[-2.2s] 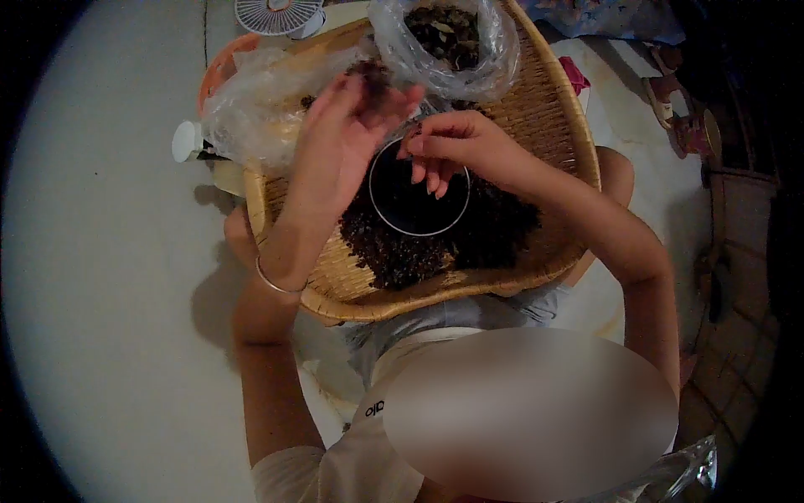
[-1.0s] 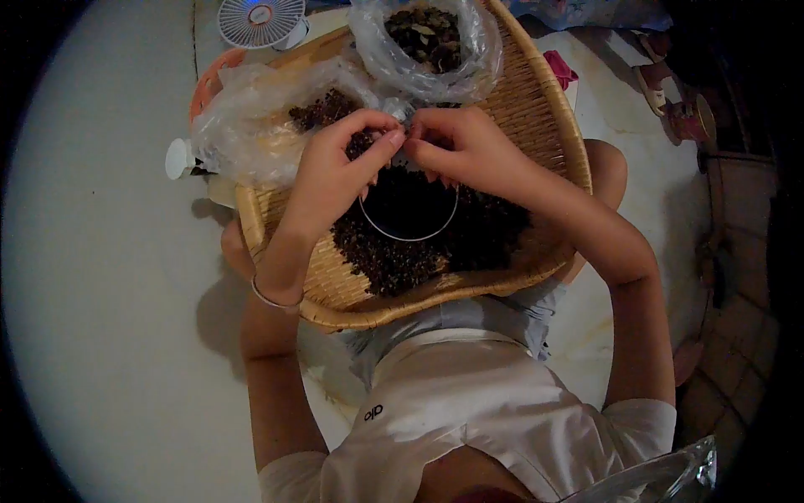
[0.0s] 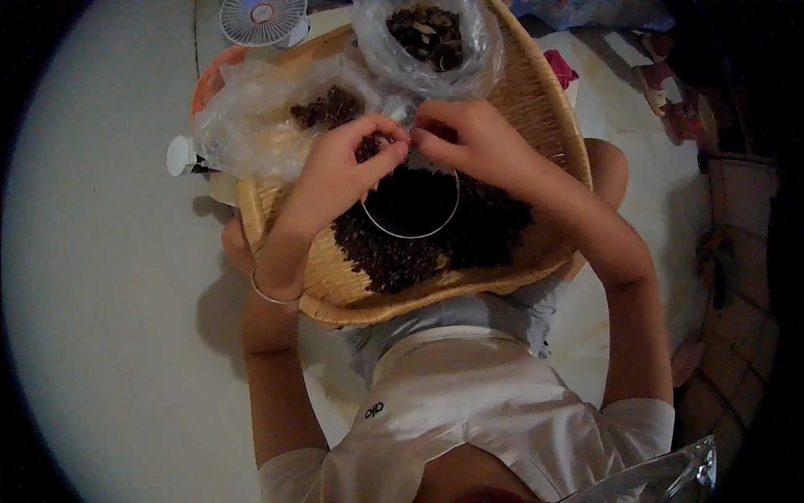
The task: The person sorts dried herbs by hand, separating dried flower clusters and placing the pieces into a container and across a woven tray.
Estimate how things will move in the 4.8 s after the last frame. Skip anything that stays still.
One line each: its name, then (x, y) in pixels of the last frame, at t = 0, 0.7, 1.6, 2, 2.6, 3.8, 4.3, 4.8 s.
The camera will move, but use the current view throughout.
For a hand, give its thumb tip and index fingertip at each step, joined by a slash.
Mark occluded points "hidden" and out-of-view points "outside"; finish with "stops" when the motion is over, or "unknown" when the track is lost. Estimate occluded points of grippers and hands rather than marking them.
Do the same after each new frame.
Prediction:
dark brown dried flower cluster: (368, 147) (398, 183) (435, 156) (441, 149) (435, 163) (426, 155) stops
left hand: (405, 145)/(401, 143) (401, 144)/(418, 179) (382, 141)/(399, 106) (296, 95)/(380, 86) (378, 141)/(390, 110) (409, 168)/(405, 160) stops
right hand: (420, 141)/(425, 129) (318, 94)/(329, 81) (445, 105)/(405, 142) (451, 102)/(412, 136) (450, 108)/(401, 147) (432, 181)/(403, 129) stops

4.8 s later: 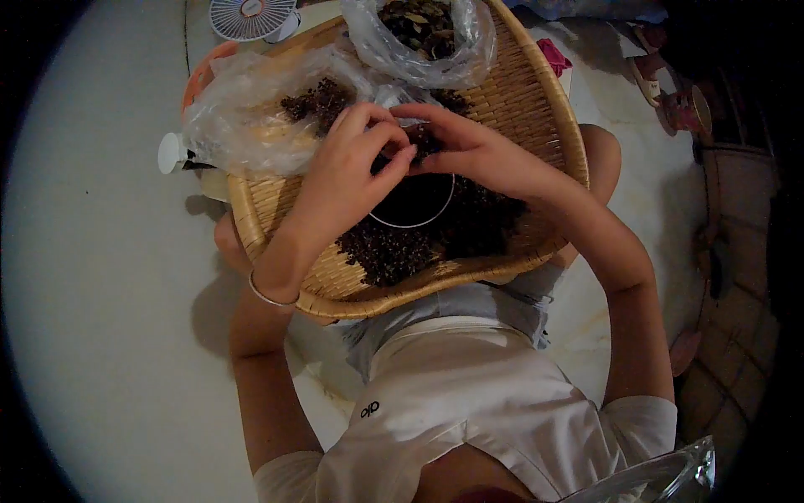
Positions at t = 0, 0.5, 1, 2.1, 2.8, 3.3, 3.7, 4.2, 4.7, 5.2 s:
left hand: (407, 153)/(398, 145) (404, 153)/(399, 144) (396, 148)/(393, 139) (403, 151)/(402, 143) (393, 148)/(392, 129) (397, 154)/(391, 137) (395, 150)/(386, 135) (401, 155)/(393, 137) (403, 158)/(393, 142) (399, 155)/(389, 136)
right hand: (424, 169)/(396, 111) (425, 169)/(396, 113) (434, 160)/(396, 115) (435, 162)/(395, 120) (434, 160)/(395, 118) (433, 156)/(397, 124) (426, 142)/(405, 133) (427, 150)/(406, 142) unknown

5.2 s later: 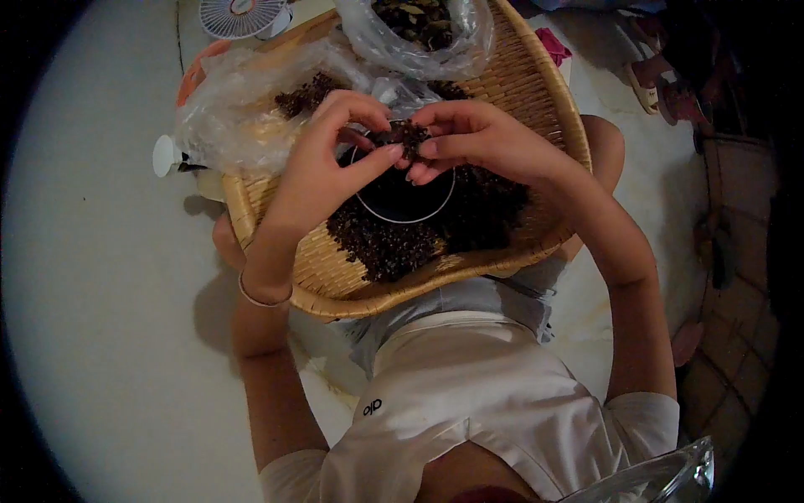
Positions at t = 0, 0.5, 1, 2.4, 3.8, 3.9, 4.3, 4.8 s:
left hand: (396, 152)/(385, 132) (391, 143)/(383, 123) (385, 137)/(387, 123) (395, 151)/(397, 138) stops

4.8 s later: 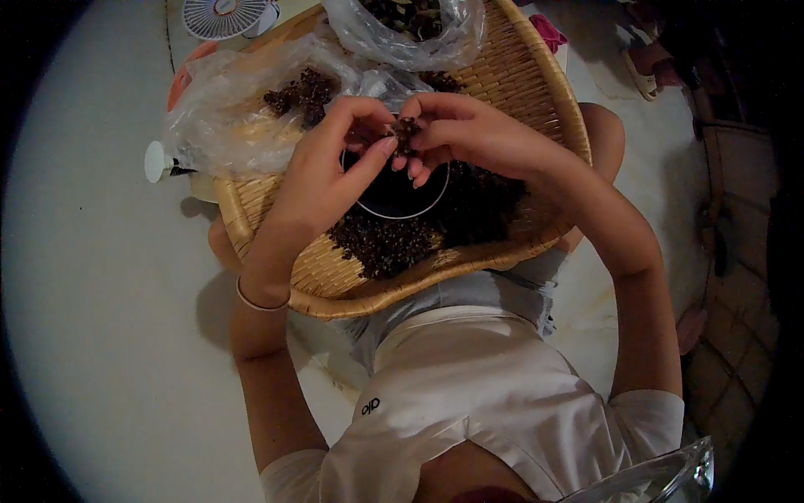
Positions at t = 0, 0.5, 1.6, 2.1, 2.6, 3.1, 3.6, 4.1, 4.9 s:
dark brown dried flower cluster: (403, 135) (404, 135) (397, 139) (403, 159) (395, 161) (392, 165) (390, 164) (390, 164) (390, 171)
right hand: (414, 137)/(404, 137) (413, 136)/(404, 137) (414, 124)/(394, 125) (406, 124)/(403, 151) (408, 127)/(409, 157) (409, 134)/(402, 158) (407, 134)/(402, 156) (413, 126)/(400, 157) (421, 140)/(402, 118)

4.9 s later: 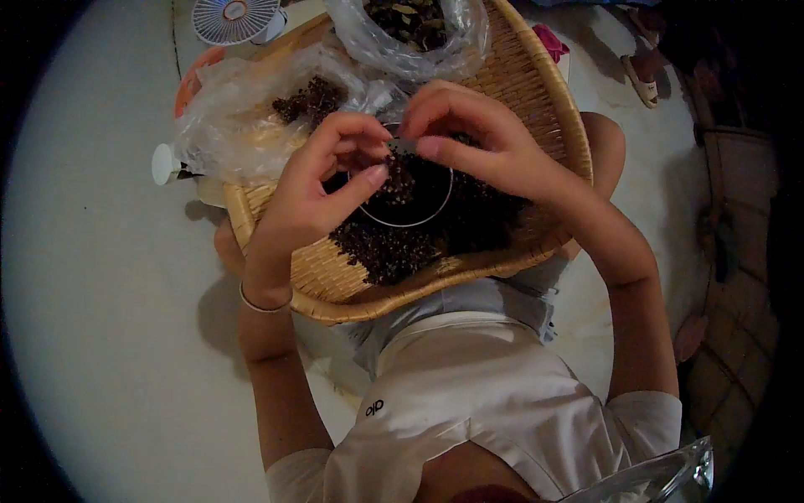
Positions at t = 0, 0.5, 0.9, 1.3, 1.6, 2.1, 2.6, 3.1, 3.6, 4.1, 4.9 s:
dark brown dried flower cluster: (397, 180) (400, 182) (400, 182) (400, 181) (400, 180) (402, 180) (404, 180) (403, 177) (403, 174) (403, 171) (396, 156)
right hand: (427, 151)/(409, 129) (419, 173)/(414, 158) (420, 170)/(419, 157) (421, 169)/(421, 155) (421, 164)/(419, 153) (422, 165)/(417, 155) (423, 168)/(419, 156) (422, 166)/(418, 153) (421, 163)/(413, 150) (422, 160)/(414, 149) (413, 158)/(409, 146)

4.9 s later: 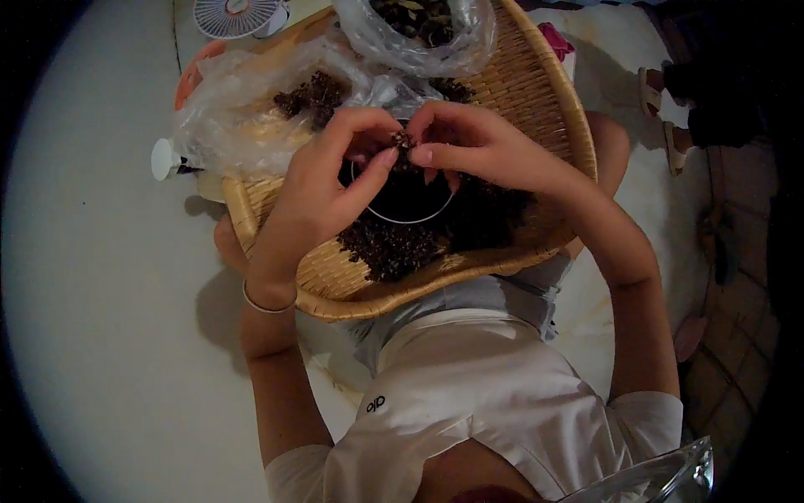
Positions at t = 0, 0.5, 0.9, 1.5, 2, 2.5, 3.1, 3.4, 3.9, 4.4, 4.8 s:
dark brown dried flower cluster: (403, 152) (406, 155) (410, 159) (410, 162) (411, 159) (409, 159) (405, 151) (387, 143) (384, 151) stops
left hand: (389, 155)/(387, 123) (391, 152)/(386, 121) (398, 160)/(390, 121) (396, 153)/(388, 113) (400, 149)/(390, 113) (402, 148)/(387, 114) (391, 145)/(380, 114) (369, 135)/(358, 102) (361, 138)/(351, 100) (365, 148)/(357, 107) (363, 146)/(355, 105)
right hand: (421, 155)/(416, 142) (423, 167)/(420, 152) (428, 159)/(421, 150) (429, 154)/(421, 150) (423, 159)/(424, 149) (425, 154)/(421, 147) (433, 130)/(412, 138) (439, 126)/(402, 144) (429, 159)/(392, 152) (417, 145)/(412, 176) (425, 152)/(395, 178)

